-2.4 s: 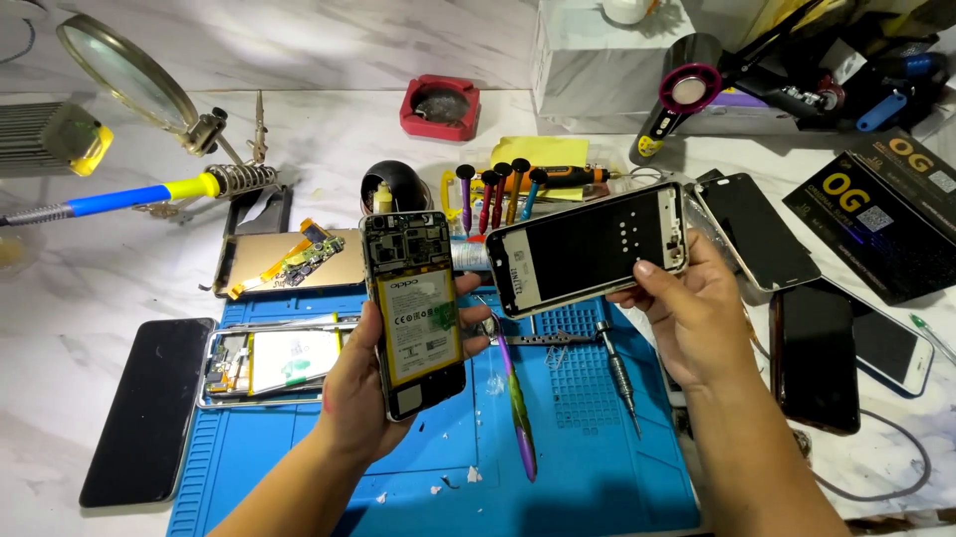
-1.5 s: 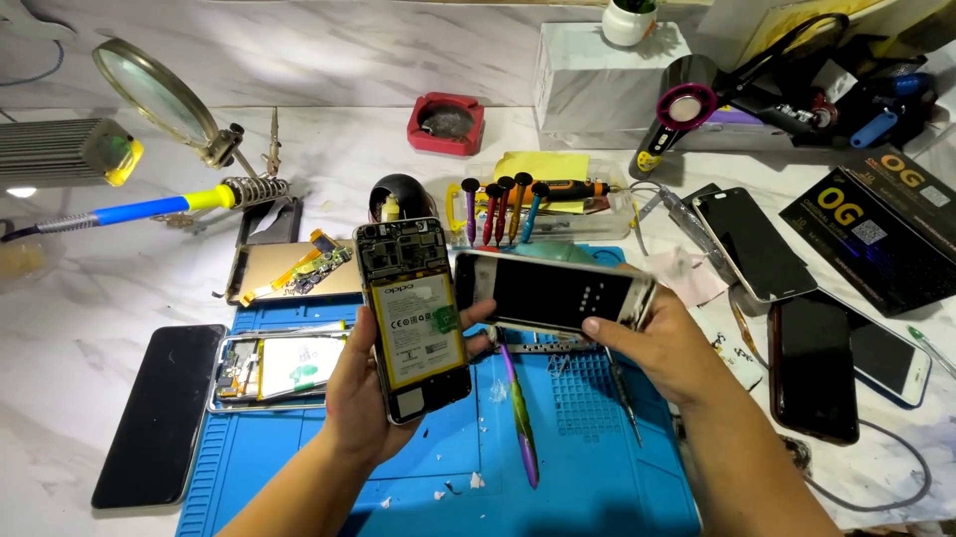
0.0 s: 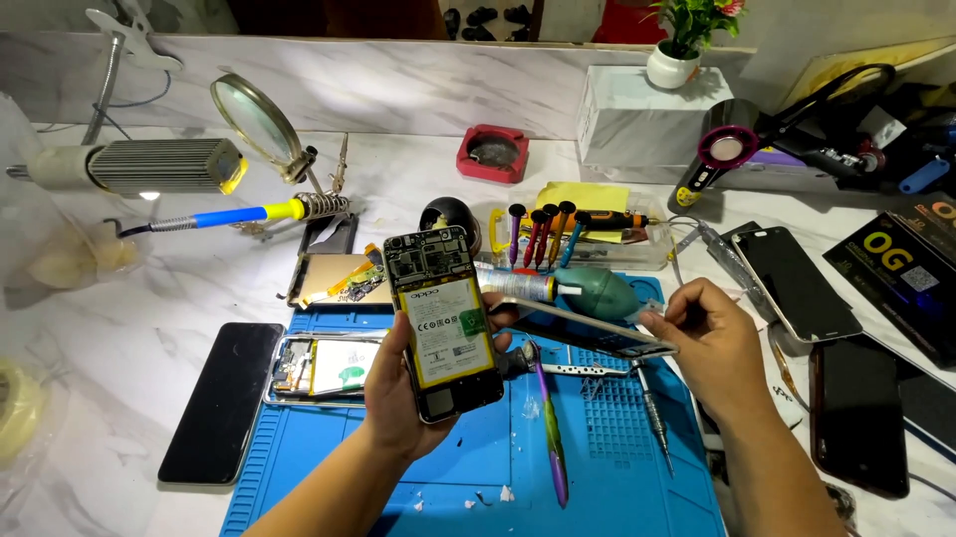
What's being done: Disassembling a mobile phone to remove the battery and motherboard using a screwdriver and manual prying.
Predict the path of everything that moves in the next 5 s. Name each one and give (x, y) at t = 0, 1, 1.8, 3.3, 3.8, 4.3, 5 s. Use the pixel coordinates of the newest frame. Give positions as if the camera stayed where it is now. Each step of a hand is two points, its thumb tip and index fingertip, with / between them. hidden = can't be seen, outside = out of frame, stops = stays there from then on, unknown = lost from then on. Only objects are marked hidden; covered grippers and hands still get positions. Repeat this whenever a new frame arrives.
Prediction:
opened Oppo phone with exposed battery: (444, 324) (466, 340) (453, 318) (488, 321) (485, 315) (496, 324) (527, 365)
white-framed phone screen assembly: (587, 324) (594, 378) (591, 348) (612, 426) stops
small flat phone shield plate: (583, 368) (583, 368) (583, 368) hidden hidden (584, 299) (523, 332)
left hand: (404, 312)/(469, 280) (417, 322)/(500, 288) (403, 304)/(478, 271) (434, 293)/(528, 272) (434, 288)/(515, 267) (457, 291)/(519, 293) (502, 328)/(550, 333)
right hand: (642, 317)/(668, 322) (634, 406)/(577, 368) (632, 373)/(584, 343) unknown

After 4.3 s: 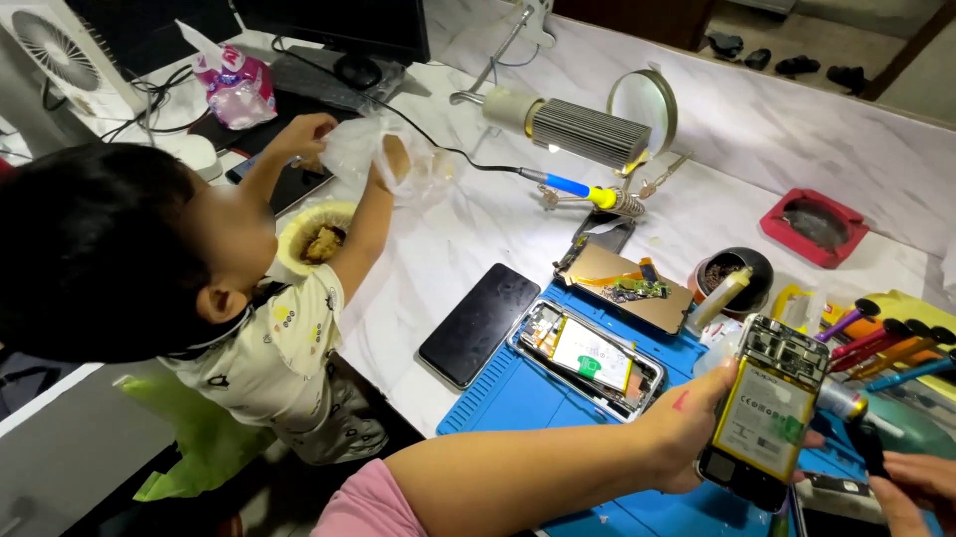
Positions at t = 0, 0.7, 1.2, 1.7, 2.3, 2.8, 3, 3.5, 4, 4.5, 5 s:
opened Oppo phone with exposed battery: (763, 413) (823, 488) (825, 502) (817, 503) (812, 508) (800, 520) (790, 519) (798, 516) (800, 523) (773, 514) (779, 513)
small flat phone shield plate: (868, 445) (785, 441) (718, 437) stops
left hand: (736, 355)/(810, 397) (819, 435)/(856, 468) (840, 459)/(862, 470) (835, 470)/(856, 461) (833, 463)/(854, 470) (820, 444)/(798, 478) (812, 435)/(784, 472) (835, 466)/(808, 475) (853, 486)/(845, 458) (425, 237)/(439, 223) (310, 222)/(303, 247)
right hand: (876, 480)/(883, 464) (905, 492)/(919, 490) (920, 486)/(921, 470) (915, 484)/(905, 465) (906, 487)/(909, 462) (870, 504)/(857, 517) (846, 504)/(848, 514) (848, 504)/(842, 493) (869, 498)/(860, 510) (850, 500)/(853, 499) (854, 495)/(855, 510)

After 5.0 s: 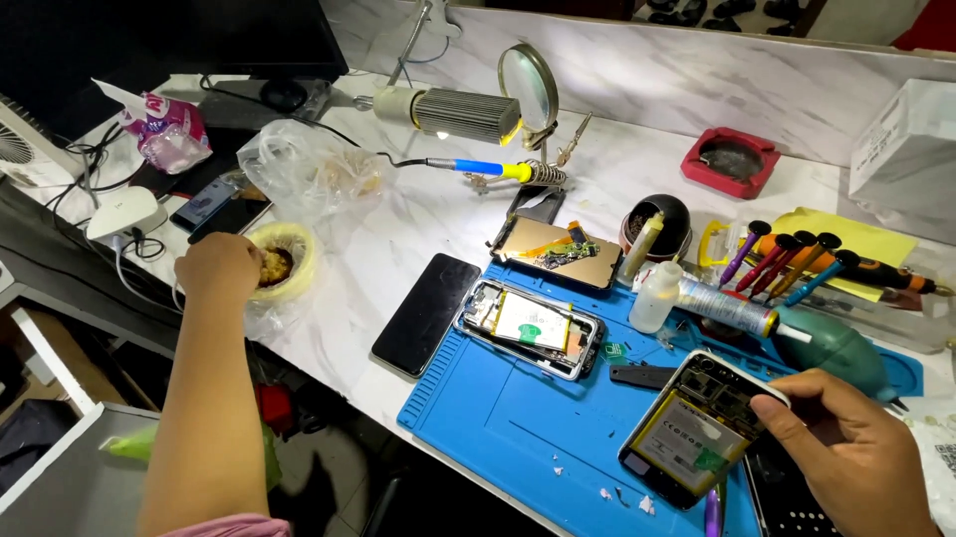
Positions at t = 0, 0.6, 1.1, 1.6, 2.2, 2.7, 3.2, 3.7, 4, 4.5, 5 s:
piece of fried food: (272, 265) (280, 265) (280, 270) (279, 269) (249, 259) (265, 264) (214, 233) (253, 247) (231, 244) (220, 241) (254, 246)
left hand: (247, 249)/(247, 274) (259, 260)/(260, 264) (261, 272)/(268, 273) (268, 264)/(274, 273) (226, 264)/(225, 269) (244, 266)/(246, 268) (204, 252)/(200, 253) (232, 253)/(240, 261) (229, 257)/(230, 271) (211, 263)/(205, 264) (233, 249)/(239, 255)

